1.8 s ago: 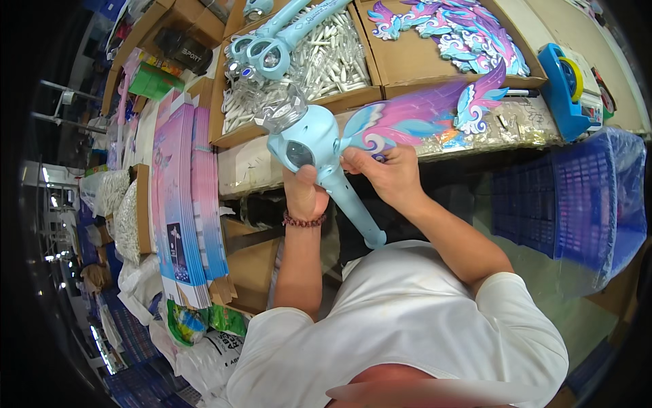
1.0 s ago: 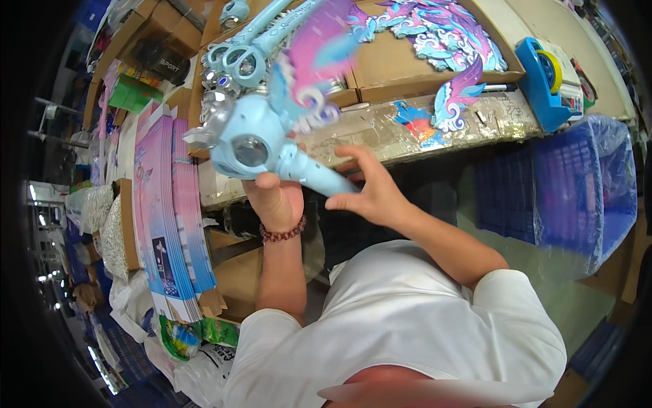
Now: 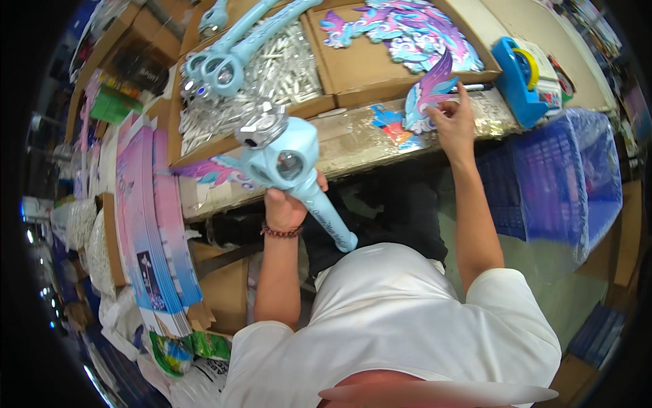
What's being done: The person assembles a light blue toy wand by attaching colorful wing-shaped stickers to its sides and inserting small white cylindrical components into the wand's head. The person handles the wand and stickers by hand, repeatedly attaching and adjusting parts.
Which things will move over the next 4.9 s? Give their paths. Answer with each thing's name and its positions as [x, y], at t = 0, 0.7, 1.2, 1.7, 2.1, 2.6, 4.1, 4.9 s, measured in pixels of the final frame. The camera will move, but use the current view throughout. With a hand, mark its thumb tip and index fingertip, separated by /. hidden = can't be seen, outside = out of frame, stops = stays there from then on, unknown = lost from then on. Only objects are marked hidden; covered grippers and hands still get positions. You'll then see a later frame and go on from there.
light blue toy wand: [300, 184] [290, 176] [297, 184] [303, 189] [311, 192] [302, 174] hidden [515, 318]
pink, purple and blue wing: [214, 170] [212, 166] [215, 164] [222, 164] [223, 163] [202, 165] hidden hidden
pink, purple and blue wing: [428, 95] [356, 107] [363, 136] [377, 144] [397, 142] [373, 104] hidden hidden
left hand: [267, 194]/[303, 145] [251, 181]/[294, 142] [253, 185]/[303, 149] [260, 194]/[314, 159] [271, 195]/[324, 167] [271, 188]/[305, 147] [433, 177]/[436, 160] [397, 210]/[398, 198]
right hand: [427, 104]/[454, 85] [354, 122]/[348, 115] [332, 150]/[329, 144] [339, 168]/[337, 168] [345, 171]/[343, 171] [335, 166]/[330, 151] [603, 338]/[598, 341] [517, 316]/[514, 320]

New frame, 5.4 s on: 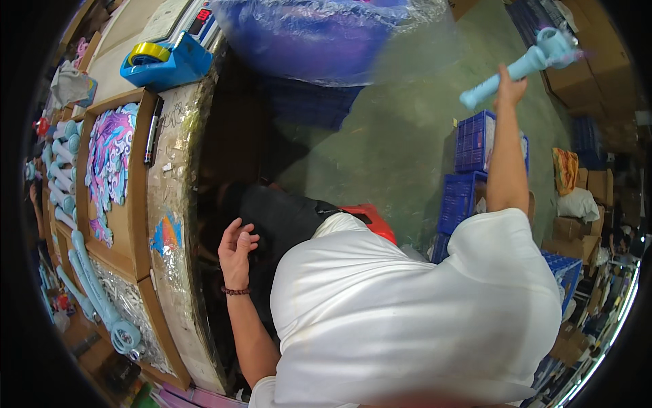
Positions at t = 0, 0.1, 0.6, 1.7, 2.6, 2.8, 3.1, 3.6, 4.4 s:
light blue toy wand: [530, 61] [551, 53] [426, 163] [101, 271] [56, 266] [66, 277] [73, 262] [86, 247] [123, 300]
pink, purple and blue wing: hidden hidden hidden [50, 246] hidden hidden [37, 206] [60, 177] [66, 243]
pink, purple and blue wing: hidden hidden hidden [128, 348] hidden hidden hidden [97, 322] [130, 371]
left hand: [243, 231]/[240, 219] [243, 230]/[240, 217] [249, 243]/[245, 233] [202, 281]/[190, 262] [176, 293]/[169, 280] [168, 295]/[159, 281] [180, 288]/[174, 274] [196, 278]/[191, 265] [141, 329]/[121, 275]
right hand: [500, 64]/[513, 67] [525, 45]/[538, 50] [416, 156]/[417, 159] [145, 281]/[121, 251] [101, 297]/[92, 269] [89, 280]/[97, 275] [93, 271]/[101, 260] [99, 251]/[110, 252] [141, 311]/[142, 300]

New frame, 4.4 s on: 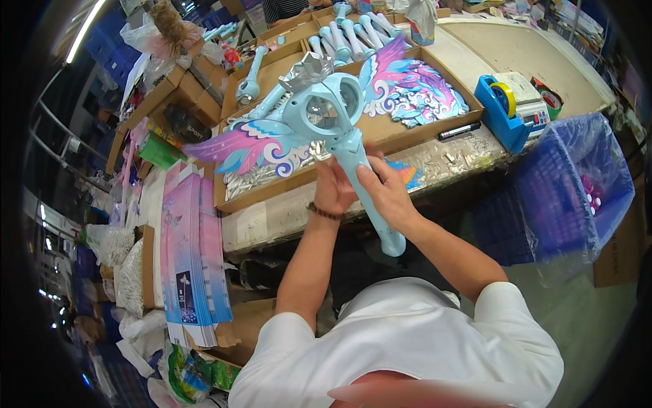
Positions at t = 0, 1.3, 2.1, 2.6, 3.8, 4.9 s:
light blue toy wand: [344, 143] [397, 42] [342, 138] [330, 149] [321, 241] [331, 225]
pink, purple and blue wing: [383, 73] [436, 15] [382, 88] [359, 81] [347, 172] hidden
pink, purple and blue wing: [250, 145] [326, 23] [272, 171] [246, 158] [254, 261] [377, 246]
left hand: [314, 163]/[356, 137] [341, 166]/[365, 153] [310, 148]/[337, 121] [290, 131]/[317, 103] [270, 232]/[311, 188] [335, 220]/[291, 190]
right hand: [359, 167]/[351, 164] [386, 87]/[389, 82] [360, 153]/[348, 159] [348, 176]/[339, 166] [338, 203]/[335, 208] [345, 265]/[350, 225]

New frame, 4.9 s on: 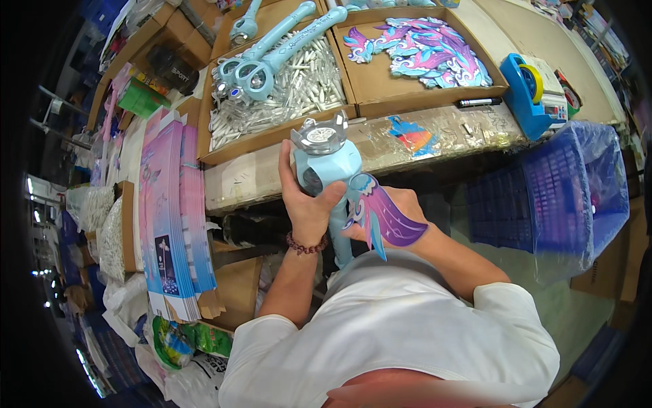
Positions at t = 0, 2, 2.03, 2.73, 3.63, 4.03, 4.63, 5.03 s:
light blue toy wand: [334, 189] [347, 189] [345, 187] [320, 59] outside outside outside outside
light blue toy wand: [255, 53] [255, 53] [255, 53] [255, 53] [255, 53] [255, 53] [252, 55] [236, 29]
pink, purple and blue wing: [379, 214] [363, 60] stops
left hand: [342, 185]/[287, 143] [340, 197]/[325, 167] [338, 196]/[323, 167] [330, 124]/[289, 87] [335, 176]/[326, 153] [337, 179]/[326, 154] [334, 172]/[325, 152] [330, 165]/[323, 150]
right hand: [346, 236]/[355, 190] [363, 187]/[351, 157] [360, 186]/[351, 157] [385, 186]/[382, 169] outside outside [291, 40]/[275, 31] [296, 31]/[298, 12]

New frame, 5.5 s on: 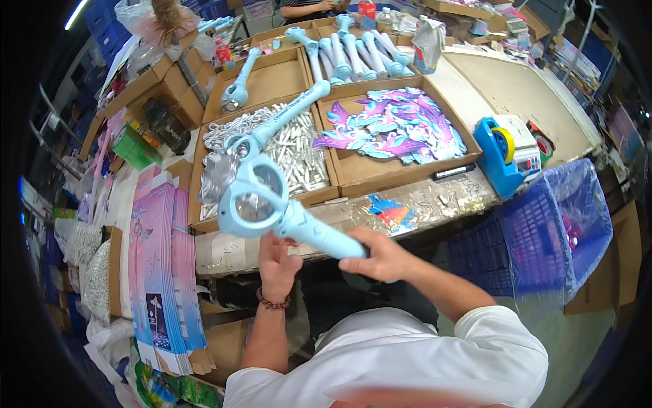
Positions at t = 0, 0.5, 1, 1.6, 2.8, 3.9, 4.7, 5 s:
light blue toy wand: [290, 219] [295, 265] [313, 276] [308, 272] [284, 227] [273, 238] [291, 264] [279, 256]
pink, purple and blue wing: [344, 141] [344, 141] [344, 141] [344, 141] [344, 141] [344, 141] [343, 136] [325, 133]
left hand: [299, 260]/[283, 221] [300, 270]/[283, 235] [323, 295]/[306, 236] [317, 280]/[292, 224] [286, 233]/[292, 211] [251, 254]/[281, 212] [265, 274]/[292, 234] [242, 260]/[274, 221]
right hand: [342, 267]/[340, 244] [327, 275]/[326, 252] [334, 260]/[333, 218] [332, 260]/[335, 223] [321, 265]/[312, 257] [328, 245]/[326, 236] [362, 144]/[362, 134] [334, 147]/[335, 147]

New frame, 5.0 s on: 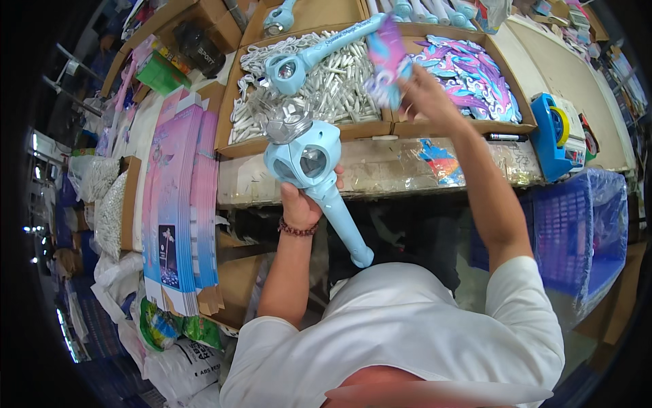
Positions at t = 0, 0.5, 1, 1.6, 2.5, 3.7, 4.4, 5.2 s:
light blue toy wand: [320, 187] [336, 180] [329, 172] [339, 172] [336, 189] [340, 175] [342, 163] [340, 170]
pink, purple and blue wing: [387, 63] [368, 153] [416, 92] [413, 130] [421, 142] [248, 139] [260, 144] [271, 140]
pink, purple and blue wing: [406, 56] [406, 56] [406, 56] [406, 56] [406, 56] [410, 56] [422, 41] [417, 103]
left hand: [276, 187]/[317, 148] [292, 176]/[335, 137] [283, 161]/[324, 134] [309, 165]/[339, 144] [303, 178]/[331, 153] [317, 184]/[343, 148] [340, 159]/[340, 148] [300, 157]/[349, 146]
right hand: [396, 79]/[395, 80] [353, 158]/[344, 156] [402, 116]/[392, 121] [373, 156]/[368, 163] [365, 169]/[361, 175] [402, 72]/[408, 65] [447, 46]/[440, 52] [379, 138]/[372, 140]

